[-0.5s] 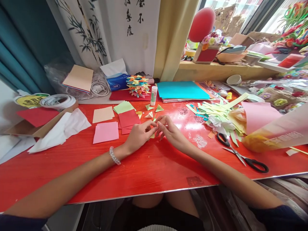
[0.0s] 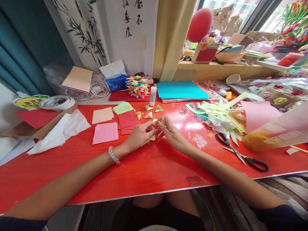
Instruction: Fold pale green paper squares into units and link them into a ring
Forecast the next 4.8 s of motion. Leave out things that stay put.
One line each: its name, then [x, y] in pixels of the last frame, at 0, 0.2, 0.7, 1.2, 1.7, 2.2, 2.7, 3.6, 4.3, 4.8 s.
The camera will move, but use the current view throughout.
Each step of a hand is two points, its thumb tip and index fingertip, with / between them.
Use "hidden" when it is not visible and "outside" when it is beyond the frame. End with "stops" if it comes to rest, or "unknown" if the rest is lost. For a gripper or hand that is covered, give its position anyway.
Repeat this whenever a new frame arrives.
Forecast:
peach folded paper unit: [157, 123] [157, 123] [160, 122] [159, 120] hidden hidden hidden [182, 139] [165, 123] [165, 122]
left hand: [161, 129]/[158, 132] [160, 129]/[159, 127] [158, 128]/[158, 129] [156, 126]/[155, 127] [158, 129]/[157, 129] [155, 130]/[155, 132] [156, 130]/[155, 120] [156, 128]/[156, 129] stops
right hand: [158, 122]/[160, 127] [160, 119]/[161, 125] [157, 121]/[160, 126] [158, 124]/[158, 116] [160, 125]/[160, 128] [157, 130]/[158, 131] [161, 127]/[162, 130] [183, 142]/[177, 133] [165, 123]/[164, 123] [165, 124]/[163, 119]

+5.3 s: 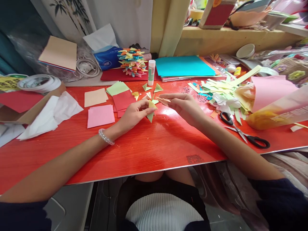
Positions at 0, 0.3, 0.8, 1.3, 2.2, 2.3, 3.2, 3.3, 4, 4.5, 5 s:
peach folded paper unit: [163, 101] [162, 101] [161, 100] [157, 104] [165, 99] [166, 100] [164, 101] [163, 102] [163, 101] stops
left hand: [158, 108]/[154, 112] [158, 109]/[155, 112] [159, 111]/[156, 112] [159, 113]/[155, 116] [157, 110]/[157, 107] [157, 111]/[157, 108] [157, 113]/[158, 110] [157, 113]/[157, 110] [159, 113]/[158, 116] stops
right hand: [168, 101]/[161, 98] [166, 99]/[161, 96] [165, 103]/[162, 95] [159, 107]/[158, 102] [162, 102]/[160, 100] [161, 104]/[161, 101] [160, 105]/[164, 110] [158, 107]/[162, 110] [160, 104]/[164, 111] stops

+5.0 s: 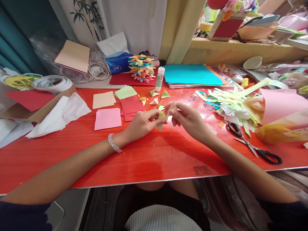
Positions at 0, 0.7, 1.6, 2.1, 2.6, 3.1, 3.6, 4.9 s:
peach folded paper unit: [171, 108] [171, 109] [171, 109] [167, 112] [171, 116] [175, 121] [170, 123] [167, 125]
right hand: [170, 110]/[172, 119] [170, 111]/[168, 116] [169, 111]/[170, 116] [166, 114]/[164, 100] [171, 116]/[172, 119] [172, 115]/[167, 115] [172, 111]/[168, 106] [169, 118]/[165, 108]

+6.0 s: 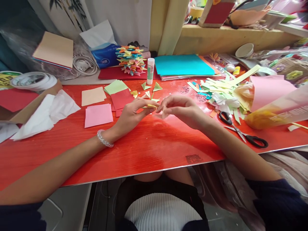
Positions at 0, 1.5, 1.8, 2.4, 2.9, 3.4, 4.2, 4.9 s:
linked yellow and green paper units: [151, 107] [152, 107] [153, 108] [153, 113] [153, 113] [153, 114] [154, 113] [153, 110]
left hand: [154, 110]/[159, 107] [157, 112]/[157, 111] [157, 112]/[157, 114] [155, 108]/[157, 117] [155, 109]/[156, 118] [156, 109]/[156, 118] [156, 111]/[156, 118] [157, 113]/[158, 112]
right hand: [164, 111]/[162, 112] [163, 110]/[159, 106] [163, 111]/[158, 105] [164, 112]/[158, 105] [165, 112]/[158, 105] [163, 116]/[157, 106] [163, 113]/[155, 103] [164, 113]/[155, 109]

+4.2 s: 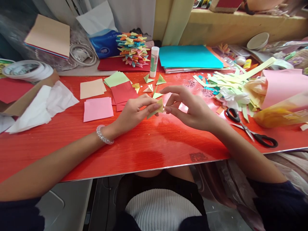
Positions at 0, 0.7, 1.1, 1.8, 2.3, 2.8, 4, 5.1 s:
linked yellow and green paper units: [157, 108] [157, 104] [157, 104] [153, 100] [157, 106] stops
peach folded paper unit: [165, 109] [168, 105] [168, 104] [170, 96] [168, 109] [165, 106] stops
left hand: [161, 105]/[160, 113] [162, 108]/[163, 106] [161, 109]/[162, 106] [158, 104]/[159, 99] [158, 106]/[159, 107] [158, 106]/[159, 107] [159, 106]/[159, 107] [159, 107]/[157, 111]
right hand: [168, 108]/[159, 97] [169, 108]/[160, 103] [170, 109]/[157, 101] [191, 73]/[179, 72] [168, 101]/[164, 98] [166, 104]/[161, 105] [167, 106]/[162, 108] [167, 106]/[165, 110]

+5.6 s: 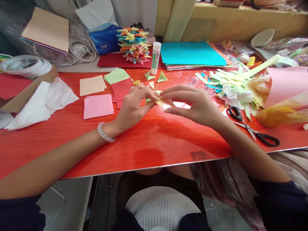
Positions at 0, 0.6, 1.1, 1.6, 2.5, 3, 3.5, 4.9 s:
linked yellow and green paper units: [154, 101] [156, 100] [156, 101] [156, 100] [155, 100] [151, 107] [147, 103] [152, 108]
peach folded paper unit: [166, 103] [166, 103] [165, 102] [164, 102] [163, 101] [165, 102] [156, 90] [154, 92]
pale green folded paper unit: [162, 77] [162, 77] [162, 77] [162, 77] [162, 77] [162, 77] [161, 78] [170, 89]
left hand: [161, 103]/[158, 102] [161, 99]/[159, 97] [160, 98]/[160, 100] [161, 97]/[159, 99] [158, 94]/[155, 101] [163, 103]/[156, 108] [153, 86]/[157, 96] [160, 93]/[158, 96]
right hand: [166, 112]/[160, 104] [166, 98]/[164, 104] [164, 99]/[162, 103] [164, 98]/[163, 104] [162, 98]/[162, 103] [159, 108]/[161, 110] [160, 77]/[158, 78] [168, 91]/[167, 93]

